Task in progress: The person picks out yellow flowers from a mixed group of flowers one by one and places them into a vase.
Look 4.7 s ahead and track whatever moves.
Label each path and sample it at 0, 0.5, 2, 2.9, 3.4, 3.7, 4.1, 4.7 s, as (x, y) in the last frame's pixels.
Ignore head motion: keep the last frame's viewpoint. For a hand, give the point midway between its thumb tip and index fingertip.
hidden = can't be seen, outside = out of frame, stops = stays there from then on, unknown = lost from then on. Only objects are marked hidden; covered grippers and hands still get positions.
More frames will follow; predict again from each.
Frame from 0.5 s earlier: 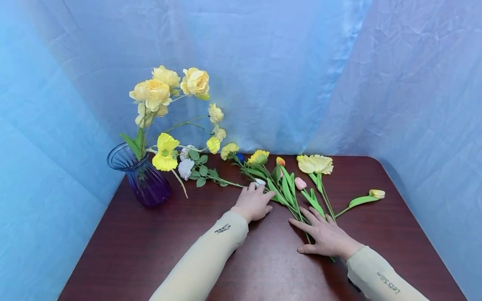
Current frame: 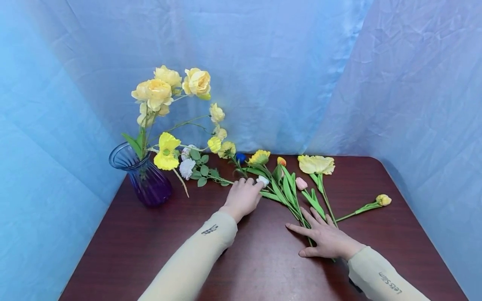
yellow carnation: (238, 167) (227, 172) (251, 195) (266, 175) (237, 127) (204, 107) (190, 108) (167, 122)
left hand: (262, 191) (237, 201) (203, 192) (202, 166) (156, 121) (142, 117) (147, 128) (143, 151)

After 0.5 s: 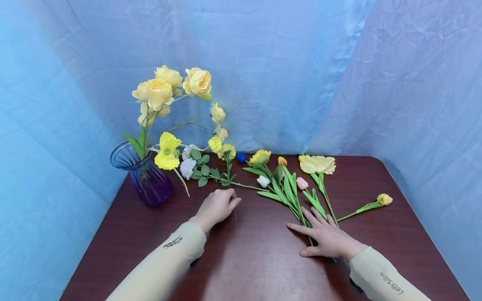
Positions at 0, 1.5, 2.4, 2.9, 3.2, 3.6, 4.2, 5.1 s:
yellow carnation: (228, 171) (251, 195) (267, 175) (238, 127) (205, 106) (191, 107) (168, 122) (149, 136)
left hand: (238, 201) (204, 192) (203, 166) (157, 120) (143, 117) (148, 128) (144, 150) (124, 168)

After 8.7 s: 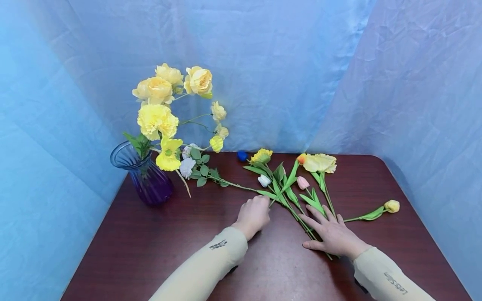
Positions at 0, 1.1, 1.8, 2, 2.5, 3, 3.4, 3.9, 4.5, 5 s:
orange-yellow tulip: (285, 187) (260, 174) (243, 189) (241, 199) (236, 195) (196, 161) (149, 127) (108, 81) (103, 85) (125, 102)
left hand: (268, 209) (217, 188) (189, 205) (186, 210) (180, 205) (149, 183) (111, 156) (107, 126) (121, 128) (128, 138)

